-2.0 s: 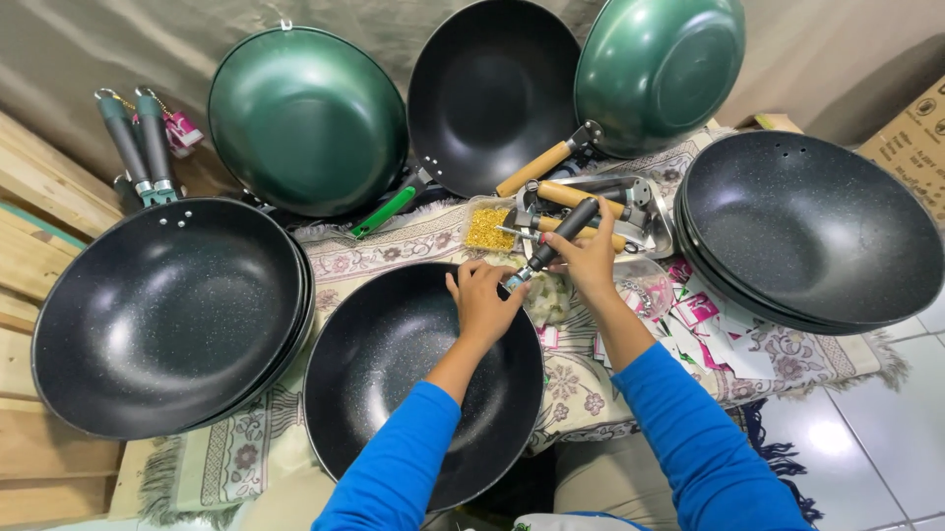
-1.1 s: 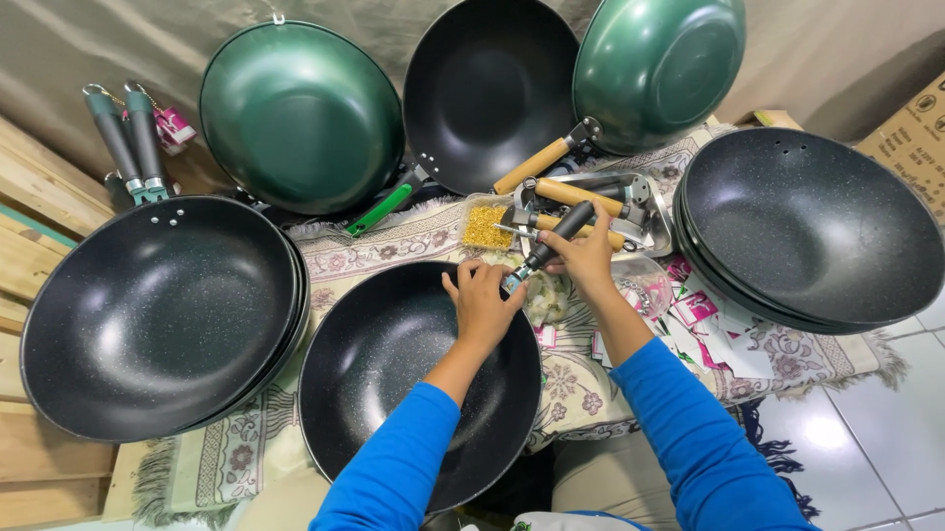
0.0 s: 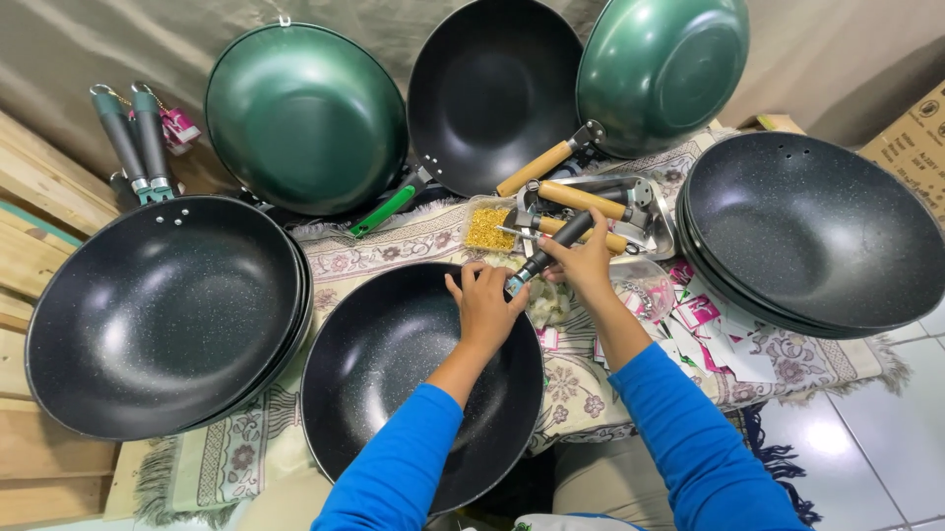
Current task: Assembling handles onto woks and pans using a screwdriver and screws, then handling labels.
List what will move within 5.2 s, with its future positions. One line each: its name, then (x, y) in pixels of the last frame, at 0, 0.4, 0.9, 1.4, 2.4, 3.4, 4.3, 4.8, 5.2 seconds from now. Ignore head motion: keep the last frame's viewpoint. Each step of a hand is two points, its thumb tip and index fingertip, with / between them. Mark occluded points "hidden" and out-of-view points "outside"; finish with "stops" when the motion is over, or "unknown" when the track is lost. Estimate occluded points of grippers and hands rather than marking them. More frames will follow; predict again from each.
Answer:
black speckled wok: (422, 388) (421, 387) (418, 386) (411, 380) (427, 364) stops
dark grey handle grip: (560, 243) (557, 242) (547, 238) (536, 229) (548, 216) stops
ring bolt with green end cap: hidden hidden hidden hidden hidden hidden (611, 151) (544, 226) (508, 243)
left hand: (529, 285)/(510, 279) (530, 284)/(513, 276) (530, 277)/(506, 250) (519, 262)/(499, 258) (586, 266)/(578, 247) (582, 285)/(579, 252) (587, 284)/(592, 253) (535, 253)/(535, 262) (498, 263)/(503, 274)
right hand: (543, 240)/(595, 209) (539, 242)/(590, 206) (521, 243)/(573, 203) (554, 223)/(578, 196) (576, 214)/(581, 214) (585, 208)/(581, 204) (604, 156)/(607, 170) (551, 198)/(532, 205) (543, 210)/(533, 186)

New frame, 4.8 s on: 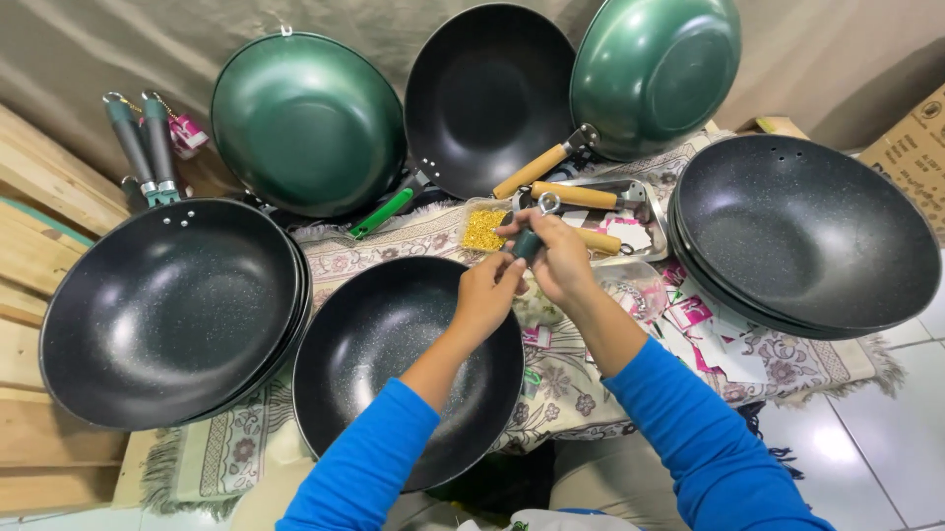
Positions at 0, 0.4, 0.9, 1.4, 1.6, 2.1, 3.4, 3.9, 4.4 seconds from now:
black speckled wok: (408, 375) (408, 375) (408, 375) (408, 375) (412, 379) (404, 396) stops
ring bolt with green end cap: (532, 236) (495, 253) (500, 259) (549, 248) (593, 226) (643, 192) (554, 200) (549, 197) (546, 196)
left hand: (523, 263)/(524, 272) (485, 272)/(491, 283) (490, 271)/(495, 289) (500, 277)/(497, 271) (515, 266)/(504, 244) (526, 270)/(498, 272) (517, 270)/(492, 276) stops
right hand: (539, 208)/(520, 214) (529, 220)/(521, 196) (510, 246)/(509, 216) (555, 235)/(569, 211) (604, 215)/(620, 195) (655, 182)/(685, 169) (544, 197)/(559, 181) (534, 194)/(547, 191) (525, 192)/(548, 187)

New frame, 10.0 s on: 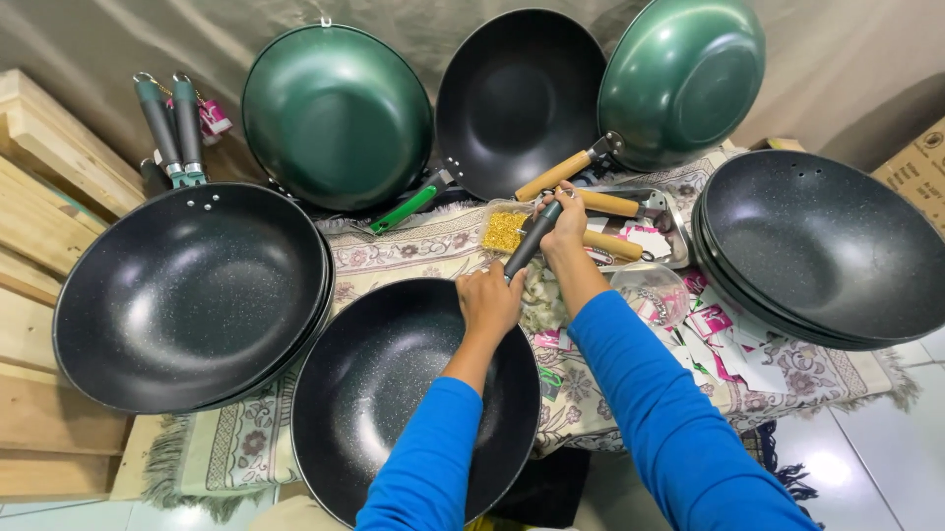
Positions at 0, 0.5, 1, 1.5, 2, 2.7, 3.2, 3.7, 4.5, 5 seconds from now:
dark grey handle grip: (529, 245) (527, 243) (525, 242) (523, 241) (522, 242) (517, 244) (515, 243) (512, 243) stops
ring bolt with green end cap: (555, 208) (552, 205) (548, 204) (549, 203) (545, 204) (541, 206) (541, 202) (536, 205) (534, 201) (530, 200)
left hand: (527, 271)/(503, 278) (525, 272)/(501, 278) (524, 270)/(499, 278) (521, 271)/(495, 279) (520, 271)/(495, 279) (516, 271)/(492, 276) (512, 270)/(489, 277) (509, 271)/(484, 276) stops
right hand: (562, 188)/(567, 181) (558, 189)/(564, 181) (562, 184)/(559, 189) (563, 179)/(550, 173) (545, 185)/(549, 178) (555, 186)/(546, 179) (565, 187)/(540, 176) (541, 185)/(539, 184) (537, 183)/(538, 169) (537, 178)/(532, 172)

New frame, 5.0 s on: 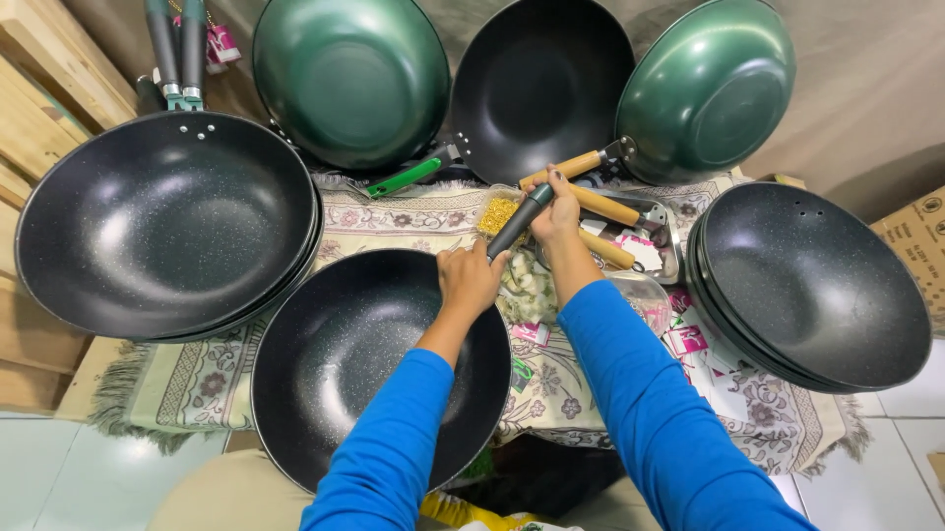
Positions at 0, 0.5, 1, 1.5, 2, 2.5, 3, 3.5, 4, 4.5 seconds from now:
right hand: (556, 170)/(552, 163) (571, 174)/(549, 161) (556, 169)/(555, 158) (560, 169)/(552, 163) (567, 170)/(549, 156) (551, 173)/(554, 161) (561, 168)/(551, 165) (576, 174)/(564, 167) (573, 175)/(559, 169) (572, 183)/(567, 159)

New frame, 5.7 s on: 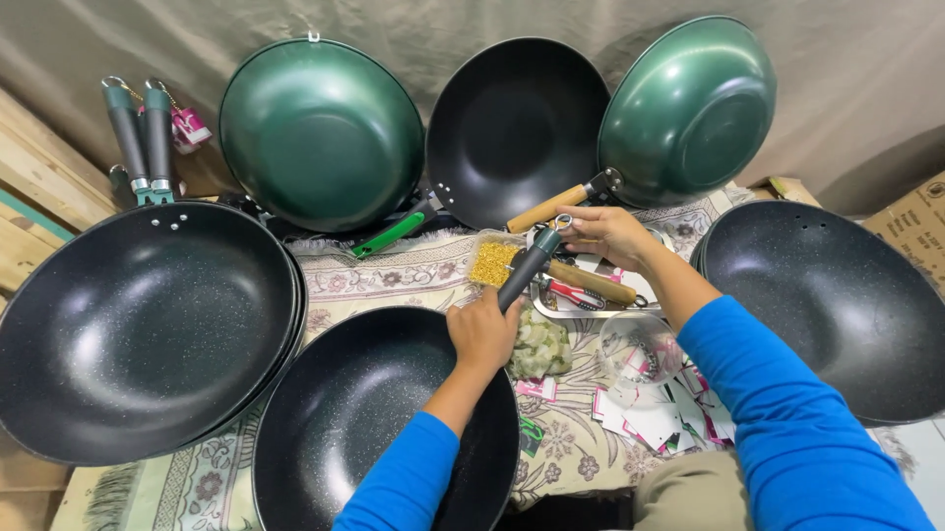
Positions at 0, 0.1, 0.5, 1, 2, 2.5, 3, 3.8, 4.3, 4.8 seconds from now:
right hand: (572, 223)/(560, 205) (571, 221)/(560, 207) (554, 218)/(556, 212) (566, 220)/(560, 211) (559, 217)/(559, 217) (566, 219)/(558, 211) (556, 213)/(557, 212) (553, 218)/(554, 214) (559, 219)/(559, 216) (571, 216)/(559, 215)

